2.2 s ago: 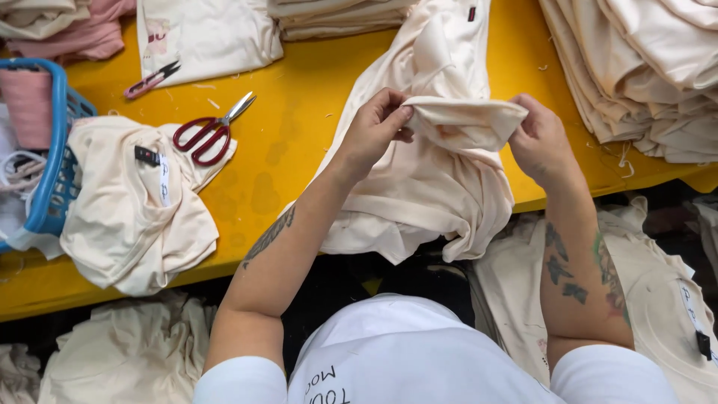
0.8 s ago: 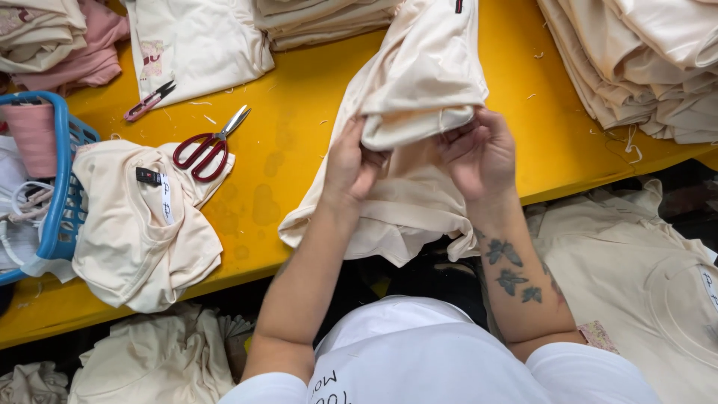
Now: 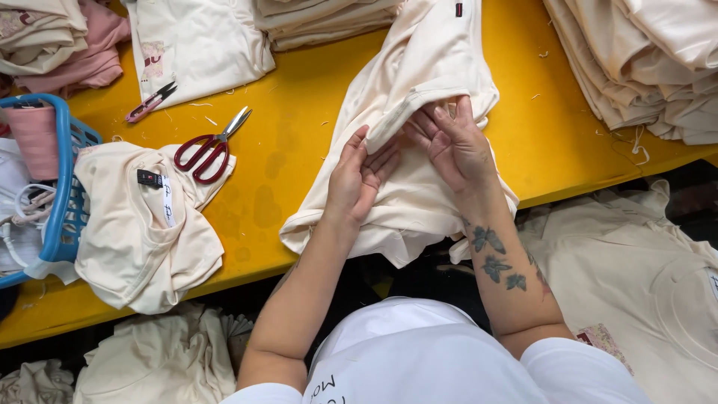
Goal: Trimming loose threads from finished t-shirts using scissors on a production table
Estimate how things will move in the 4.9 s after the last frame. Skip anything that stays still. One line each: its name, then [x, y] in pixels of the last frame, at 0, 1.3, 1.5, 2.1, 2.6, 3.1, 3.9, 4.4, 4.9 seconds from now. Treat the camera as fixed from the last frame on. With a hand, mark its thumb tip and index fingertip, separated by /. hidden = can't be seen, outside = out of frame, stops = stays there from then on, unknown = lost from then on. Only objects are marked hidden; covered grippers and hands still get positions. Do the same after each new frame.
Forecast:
cream FUBU t-shirt: [406, 140] [404, 155] [404, 151] [426, 118] [427, 116] [426, 113] [432, 112] [416, 149] [427, 145]
red-handled scissors: [215, 147] [234, 131] [301, 135] [365, 144] [365, 146] [364, 147] [365, 143] [276, 129] [224, 153]
left hand: [363, 142]/[365, 128] [242, 151]/[222, 139] [303, 157]/[294, 140] [355, 167]/[355, 134] [354, 168]/[355, 135] [351, 167]/[353, 138] [353, 164]/[356, 133] [277, 146]/[266, 137] [288, 133]/[284, 125]
right hand: [435, 110]/[449, 88] [405, 132]/[410, 125] [406, 126]/[407, 120] [417, 126]/[410, 131] [418, 125]/[412, 129] [419, 124]/[412, 127] [410, 128]/[406, 130] [541, 126]/[521, 116] outside

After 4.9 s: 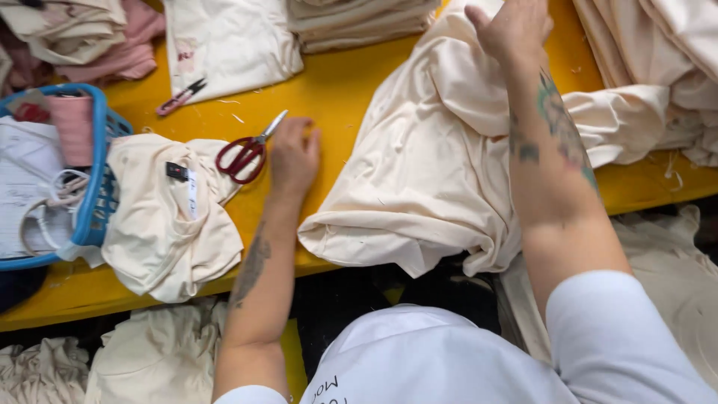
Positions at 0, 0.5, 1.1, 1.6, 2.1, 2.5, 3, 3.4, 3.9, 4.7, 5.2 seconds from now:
cream FUBU t-shirt: [449, 151] [434, 162] [439, 167] [431, 166] [433, 166] [450, 135] [435, 162] [436, 177] [433, 176] [468, 162] [490, 163]
red-handled scissors: [251, 149] [251, 149] [251, 149] [251, 149] [251, 149] [251, 149] [251, 149] [258, 142] [266, 119] [349, 124] [348, 125]
left hand: [315, 131]/[312, 124] [320, 126]/[329, 114] [392, 169]/[401, 159] [330, 97]/[338, 97] [363, 99]/[361, 86] [381, 105]/[380, 90] [376, 142]/[377, 125] [242, 155]/[230, 145] [273, 145]/[259, 127] [324, 127]/[332, 100] [324, 129]/[333, 98]
right hand: [469, 6]/outside [420, 81]/[423, 86] [437, 154]/[441, 149] [440, 142]/[436, 148] [511, 93]/[472, 77] [474, 138]/[458, 140] [450, 112]/[458, 92] [459, 123]/[461, 111] [432, 115]/[446, 93] [424, 114]/[438, 90] [439, 111]/[449, 90]

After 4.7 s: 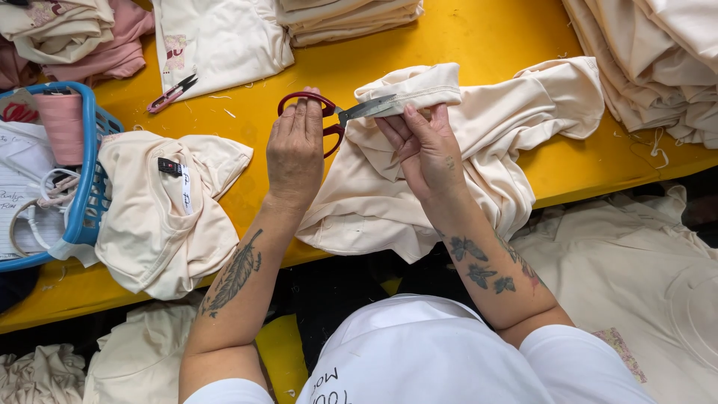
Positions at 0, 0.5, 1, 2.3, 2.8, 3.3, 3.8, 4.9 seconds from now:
cream FUBU t-shirt: [454, 151] [476, 152] [476, 153] [431, 170] [367, 192] [429, 93] [389, 108] [400, 107]
red-handled scissors: [334, 117] [333, 117] [332, 119] [220, 122] stops
left hand: [311, 121]/[317, 93] [310, 124]/[317, 91] [313, 137]/[320, 103] [299, 115]/[288, 92] [101, 189]/[121, 214] [164, 144]/[167, 122] [319, 165]/[313, 144] [267, 133]/[249, 112]
right hand: [407, 104]/[420, 80] [422, 101]/[432, 81] [428, 100]/[440, 80] [514, 117]/[528, 111] outside [641, 20]/[634, 27] [417, 168]/[439, 161] [466, 114]/[459, 108]

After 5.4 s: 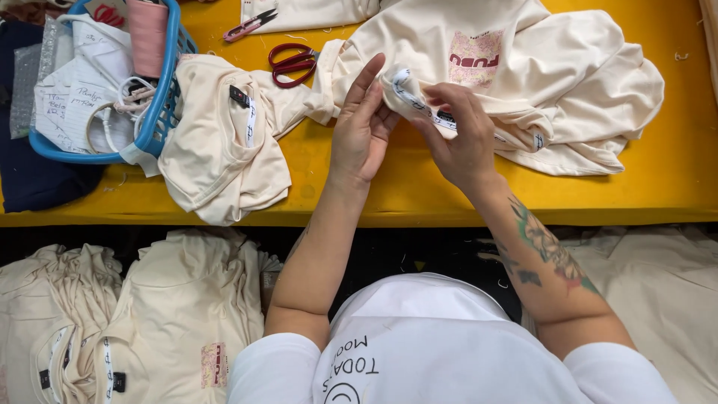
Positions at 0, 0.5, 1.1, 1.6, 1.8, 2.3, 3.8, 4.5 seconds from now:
cream FUBU t-shirt: [494, 90] [496, 86] [491, 89] [491, 90] [497, 90] [500, 89] [502, 86] [482, 117]
red-handled scissors: [296, 63] [296, 63] [296, 63] [307, 64] [302, 65] [295, 68] [341, 112] [273, 53]
left hand: [378, 85]/[379, 60] [401, 86]/[390, 65] [403, 105]/[401, 101] [297, 59]/[299, 50] [298, 90]/[289, 71] [295, 91]/[272, 79] [317, 140]/[329, 103] [421, 59]/[432, 31]
right hand: [415, 116]/[428, 92] [414, 84]/[415, 89] [411, 102]/[427, 82] [416, 89]/[430, 73] [413, 93]/[425, 74] [413, 96]/[425, 73] [389, 131]/[410, 69] [381, 238]/[392, 206]

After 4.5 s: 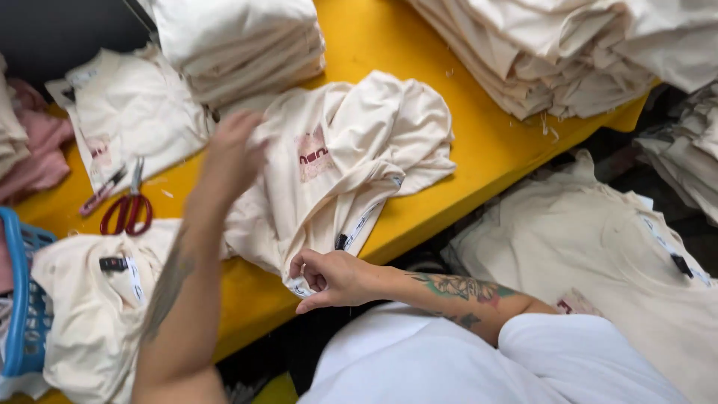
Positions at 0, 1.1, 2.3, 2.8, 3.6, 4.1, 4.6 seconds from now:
cream FUBU t-shirt: [331, 168] [351, 197] [359, 188] [349, 183] [333, 175] [347, 175] [342, 174]
left hand: [264, 145]/[260, 123] [188, 182]/[179, 187] [199, 221]/[204, 205] unknown

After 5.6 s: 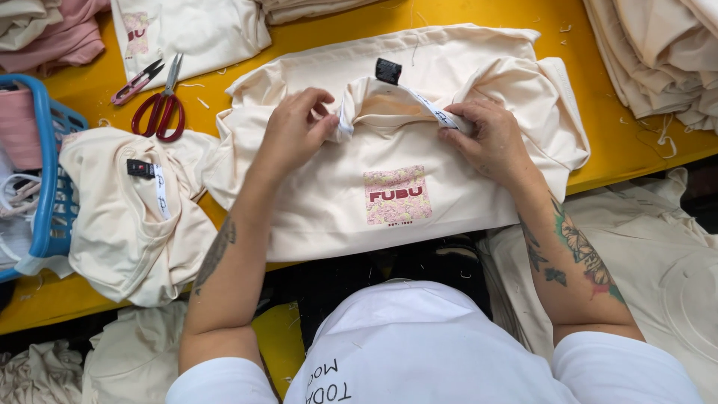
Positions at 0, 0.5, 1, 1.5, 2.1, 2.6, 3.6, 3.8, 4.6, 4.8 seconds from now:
cream FUBU t-shirt: [398, 146] [388, 140] [394, 142] [383, 147] [390, 143] [393, 146] [391, 147] [390, 144] stops
red-handled scissors: [163, 103] [163, 103] [163, 103] [160, 94] [288, 125] [349, 144] [347, 141] [347, 142] [344, 141] [350, 138]
left hand: [337, 123]/[334, 105] [409, 133]/[412, 121] [398, 127]/[395, 126] [212, 123]/[177, 87] [286, 143]/[278, 113] [329, 160]/[336, 136] [326, 158]/[333, 137] [325, 153]/[333, 138] [324, 164]/[331, 138] [329, 161]/[337, 136]
right hand: [437, 132]/[442, 109] [421, 124]/[407, 131] [411, 129]/[398, 133] [384, 125]/[380, 115] [396, 112]/[391, 106] stops

